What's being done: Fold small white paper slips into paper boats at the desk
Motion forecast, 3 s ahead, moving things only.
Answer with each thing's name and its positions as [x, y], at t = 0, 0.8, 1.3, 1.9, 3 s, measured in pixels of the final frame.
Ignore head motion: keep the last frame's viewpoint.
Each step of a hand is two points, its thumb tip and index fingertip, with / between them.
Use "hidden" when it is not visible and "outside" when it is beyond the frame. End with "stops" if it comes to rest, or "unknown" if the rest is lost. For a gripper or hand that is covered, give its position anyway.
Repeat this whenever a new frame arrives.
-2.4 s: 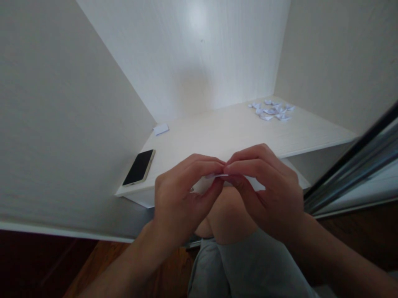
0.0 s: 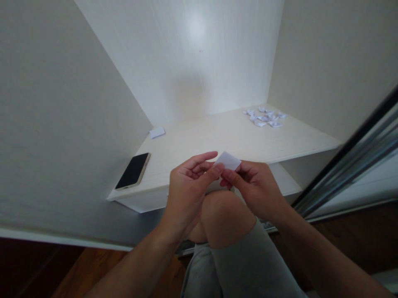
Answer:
small folded white paper slip: [228, 162] [221, 183] [216, 203] [211, 166] [203, 161]
left hand: [224, 166]/[217, 154] [225, 185]/[221, 175] [218, 207]/[216, 191] [211, 165]/[210, 162] [202, 159]/[202, 159]
right hand: [220, 172]/[221, 182] [220, 185]/[221, 196] [220, 197]/[221, 188] [211, 162]/[213, 162] [206, 159]/[203, 160]

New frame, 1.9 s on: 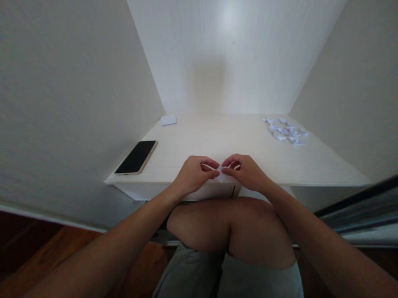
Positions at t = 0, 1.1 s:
small folded white paper slip: [221, 174] [212, 165]
left hand: [222, 173]/[221, 169] [211, 163]/[212, 162]
right hand: [222, 169]/[223, 169] [216, 163]/[212, 164]

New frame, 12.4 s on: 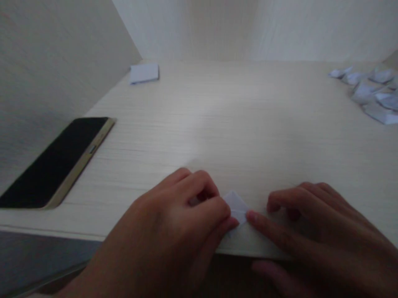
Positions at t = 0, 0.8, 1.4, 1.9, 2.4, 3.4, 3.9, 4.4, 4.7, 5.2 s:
small folded white paper slip: [235, 208] [244, 223] [249, 207] hidden hidden hidden hidden hidden hidden hidden
left hand: [216, 212]/[218, 235] [248, 245]/[220, 208] [254, 234]/[242, 214] unknown
right hand: [268, 252]/[250, 223] [269, 268]/[252, 224] [268, 229]/[253, 218] unknown

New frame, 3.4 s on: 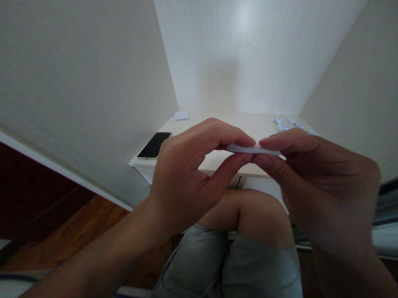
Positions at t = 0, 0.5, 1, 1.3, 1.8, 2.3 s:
small folded white paper slip: [255, 151] [259, 139] [263, 134] [265, 134] [277, 134] [286, 144]
left hand: [250, 159]/[257, 151] [259, 146]/[258, 138] [261, 137]/[263, 137] [265, 141]/[259, 137] [275, 143]/[262, 140] [278, 142]/[269, 149]
right hand: [260, 160]/[261, 148] [264, 146]/[265, 138] [269, 138]/[269, 137] [277, 137]/[277, 140] [283, 137]/[288, 140] [299, 150]/[296, 146]

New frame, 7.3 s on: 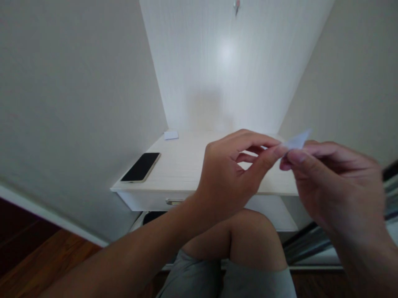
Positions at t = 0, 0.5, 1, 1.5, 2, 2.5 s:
small folded white paper slip: [297, 142] [294, 156] [290, 153] [288, 158] [295, 158] [294, 162]
left hand: [296, 154]/[286, 151] [288, 161]/[294, 163] [298, 157]/[284, 151] [286, 165]/[284, 156] [290, 170]/[292, 157] [282, 160]/[286, 163]
right hand: [290, 155]/[298, 154] [284, 162]/[289, 156] [294, 152]/[297, 150] [292, 157]/[295, 156] [289, 165]/[299, 162] [286, 167]/[292, 167]

